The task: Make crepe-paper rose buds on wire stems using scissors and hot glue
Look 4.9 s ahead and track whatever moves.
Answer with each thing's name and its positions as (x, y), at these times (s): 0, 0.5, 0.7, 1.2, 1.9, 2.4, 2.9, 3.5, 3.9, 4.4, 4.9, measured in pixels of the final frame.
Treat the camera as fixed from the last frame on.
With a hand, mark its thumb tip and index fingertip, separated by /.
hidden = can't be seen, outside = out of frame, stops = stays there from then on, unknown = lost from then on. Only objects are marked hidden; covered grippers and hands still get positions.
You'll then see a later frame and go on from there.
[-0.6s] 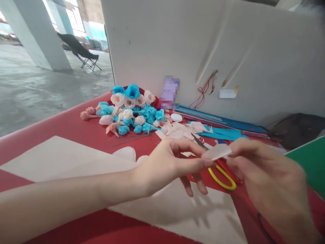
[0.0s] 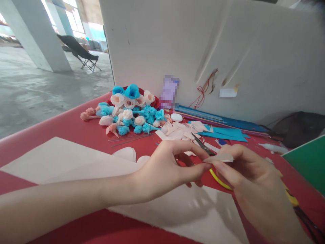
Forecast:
pale pink crepe-paper petal on a wire stem: (218, 159) (219, 160) (218, 159) (216, 153) (221, 157) (224, 165) hidden hidden hidden hidden (225, 144)
left hand: (215, 166)/(210, 169) (208, 167)/(211, 169) (208, 164)/(210, 167) (217, 167)/(210, 171) (212, 163)/(220, 163) (212, 167)/(217, 162) (222, 177)/(224, 171) (213, 172)/(214, 179) (212, 176)/(215, 185) (209, 169)/(209, 178) (186, 132)/(180, 141)
right hand: (213, 161)/(218, 169) (213, 163)/(220, 173) (212, 162)/(216, 168) (213, 160)/(213, 158) (214, 159)/(219, 159) (222, 169)/(223, 168) (219, 178)/(210, 181) (214, 179)/(205, 182) (222, 179)/(208, 183) (220, 173)/(207, 174) (224, 146)/(230, 158)

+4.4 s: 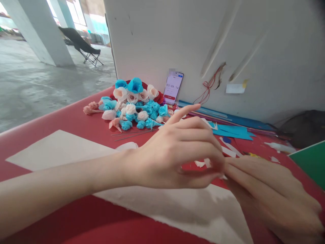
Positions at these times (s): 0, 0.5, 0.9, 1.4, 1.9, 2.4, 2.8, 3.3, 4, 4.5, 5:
pale pink crepe-paper petal on a wire stem: hidden (235, 140) (223, 141) (223, 148) (226, 151) (229, 156) (230, 156) (230, 159) (250, 152) (225, 156) (220, 152)
left hand: (219, 166)/(219, 175) (192, 127)/(185, 136) (183, 140)/(178, 143) (207, 136)/(211, 152) (208, 154)/(223, 161) (209, 157)/(223, 164) (216, 161)/(218, 166) (215, 161)/(215, 168) (227, 193)/(226, 198) (220, 160)/(226, 156) (218, 154)/(222, 156)
right hand: (228, 170)/(214, 171) (234, 143)/(239, 156) (225, 141)/(230, 156) (219, 154)/(222, 160) (223, 154)/(226, 160) (224, 156)/(229, 165) (220, 158)/(224, 162) (219, 163)/(223, 162) (238, 150)/(242, 161) (225, 153)/(223, 161) (221, 160)/(222, 161)

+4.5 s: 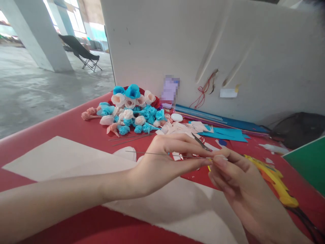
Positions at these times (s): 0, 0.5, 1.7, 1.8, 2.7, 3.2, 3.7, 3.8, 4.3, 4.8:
pale pink crepe-paper petal on a wire stem: (215, 159) (211, 155) (206, 154) (206, 155) (204, 154) (200, 170) (198, 170) (197, 170) (197, 168) (200, 170)
left hand: (211, 163)/(216, 159) (209, 157)/(212, 159) (206, 154)/(205, 159) (205, 154)/(204, 158) (204, 156)/(199, 159) (201, 167)/(205, 180) (200, 177)/(202, 177) (199, 177)/(202, 175) (192, 171)/(198, 168) (192, 175)/(200, 173)
right hand: (215, 156)/(214, 164) (213, 162)/(213, 164) (203, 157)/(202, 157) (204, 159)/(202, 155) (204, 157)/(204, 160) (204, 171)/(207, 176) (201, 170)/(202, 174) (201, 170)/(202, 175) (204, 169)/(203, 172) (224, 173)/(220, 171)

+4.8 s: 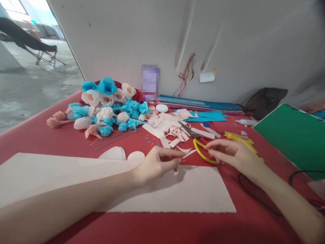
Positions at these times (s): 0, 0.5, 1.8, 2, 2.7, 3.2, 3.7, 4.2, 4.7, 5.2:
pale pink crepe-paper petal on a wire stem: (188, 155) (192, 161) (191, 162) (192, 162) (191, 166) (190, 167) (193, 167) (190, 164) stops
left hand: (182, 160)/(188, 157) (181, 167)/(191, 163) (183, 166)/(192, 165) (182, 169)/(193, 165) (179, 175)/(193, 169) (181, 176)/(194, 171) (178, 176)/(192, 171) (181, 172)/(193, 166) (186, 164)/(193, 178) (187, 173)/(188, 178)
right hand: (208, 152)/(205, 151) (192, 161)/(193, 161) (194, 161)/(195, 163) (193, 162)/(195, 163) (193, 160)/(195, 166) (189, 162)/(193, 166) (194, 154)/(196, 167) (193, 163)/(194, 167) (191, 164)/(193, 170) (188, 166)/(190, 171)

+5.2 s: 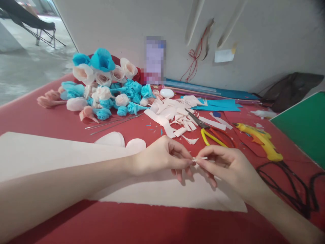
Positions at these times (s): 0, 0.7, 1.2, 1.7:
left hand: (195, 166)/(195, 172) (197, 164)/(196, 171) (193, 163)/(195, 170) (187, 162)/(190, 164)
right hand: (196, 159)/(197, 163) (197, 159)/(199, 164) (196, 158)/(199, 165) (256, 125)/(244, 128)

